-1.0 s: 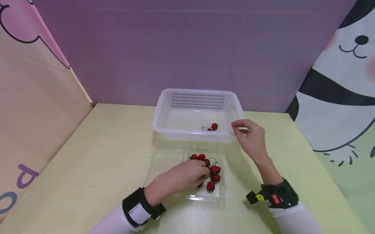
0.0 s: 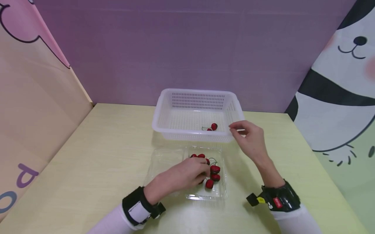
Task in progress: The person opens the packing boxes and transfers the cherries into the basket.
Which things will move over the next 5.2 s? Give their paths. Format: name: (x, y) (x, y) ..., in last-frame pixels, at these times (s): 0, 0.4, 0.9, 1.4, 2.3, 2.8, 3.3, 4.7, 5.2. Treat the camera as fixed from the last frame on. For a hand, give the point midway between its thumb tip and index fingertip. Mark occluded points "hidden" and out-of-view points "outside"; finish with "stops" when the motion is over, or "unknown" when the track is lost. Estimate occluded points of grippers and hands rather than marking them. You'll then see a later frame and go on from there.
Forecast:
pair of red cherries: (208, 183) (208, 178) (203, 170) (198, 164) (190, 147) (189, 141) (188, 136) (179, 126) (177, 128)
left hand: (207, 177) (207, 174) (203, 164) (199, 156) (190, 143) (188, 137) (186, 132) (176, 124) (174, 125)
right hand: (232, 128) (229, 131) (219, 141) (211, 158) (202, 163) (198, 166) (196, 169) (198, 172) (198, 172)

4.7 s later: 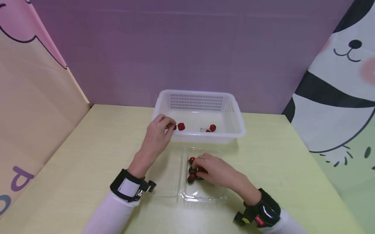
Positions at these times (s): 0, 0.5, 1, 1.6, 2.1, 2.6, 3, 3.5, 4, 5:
pair of red cherries: (178, 127) (177, 129) (175, 129) (176, 136) (173, 129) stops
pair of red cherries: hidden hidden hidden hidden hidden (202, 168) (203, 166) (204, 163) (203, 160) (213, 134)
left hand: (175, 125) (173, 126) (173, 127) (172, 127) (172, 128) (173, 127) (174, 127) (175, 127) (177, 127) (185, 132)
right hand: (197, 173) (197, 173) (198, 173) (197, 171) (197, 169) (197, 169) (197, 166) (198, 163) (202, 158) (215, 137)

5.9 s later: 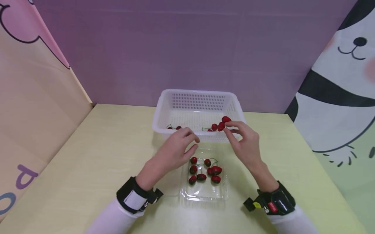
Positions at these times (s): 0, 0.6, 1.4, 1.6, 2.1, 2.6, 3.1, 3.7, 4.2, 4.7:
pair of red cherries: (223, 123) (227, 121) (228, 126) (228, 127) (228, 130) (225, 131) (218, 130) stops
left hand: (199, 145) (207, 167) (203, 179) (203, 180) (203, 181) (203, 183) (203, 183) (205, 182) (205, 181) (207, 178)

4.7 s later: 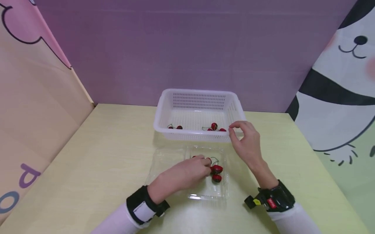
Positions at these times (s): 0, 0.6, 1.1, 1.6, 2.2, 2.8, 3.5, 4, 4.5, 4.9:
pair of red cherries: hidden (207, 160) (203, 150) (198, 139) (190, 126) (180, 119) (175, 120) (173, 123) (173, 132) hidden
left hand: (208, 177) (205, 165) (200, 156) (197, 146) (190, 133) (181, 125) (177, 124) stops
right hand: (232, 128) (223, 135) (212, 152) (211, 165) (214, 172) (215, 174) (214, 172) (214, 170) stops

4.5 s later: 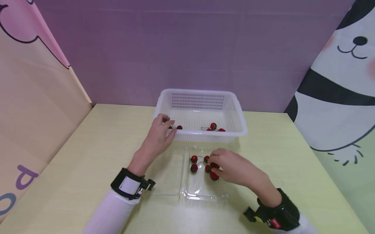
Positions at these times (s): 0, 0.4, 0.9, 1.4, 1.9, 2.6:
pair of red cherries: (214, 171) (214, 171) (214, 170) (213, 167) (212, 163) (213, 150)
left hand: (176, 125) (176, 126) (177, 127) (180, 128) (181, 129) (188, 133)
right hand: (213, 169) (213, 169) (212, 169) (212, 164) (211, 161) (215, 147)

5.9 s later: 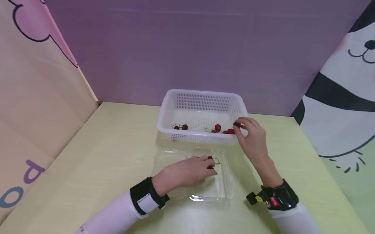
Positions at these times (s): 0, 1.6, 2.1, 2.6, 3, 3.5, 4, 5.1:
pair of red cherries: (234, 128) (227, 139) (227, 139) (227, 139) (227, 139) (227, 139) (227, 139) hidden
pair of red cherries: (210, 162) (210, 161) (211, 161) (212, 161) (213, 161) (213, 162) (209, 163) (202, 148)
clear plastic clamshell box: (192, 174) (194, 172) (194, 172) (193, 171) (193, 171) (194, 171) (200, 172) (199, 171)
left hand: (211, 178) (210, 177) (212, 177) (213, 174) (214, 173) (214, 170) (212, 166) (207, 151)
right hand: (236, 124) (237, 127) (237, 127) (236, 127) (236, 127) (236, 127) (237, 127) (230, 131)

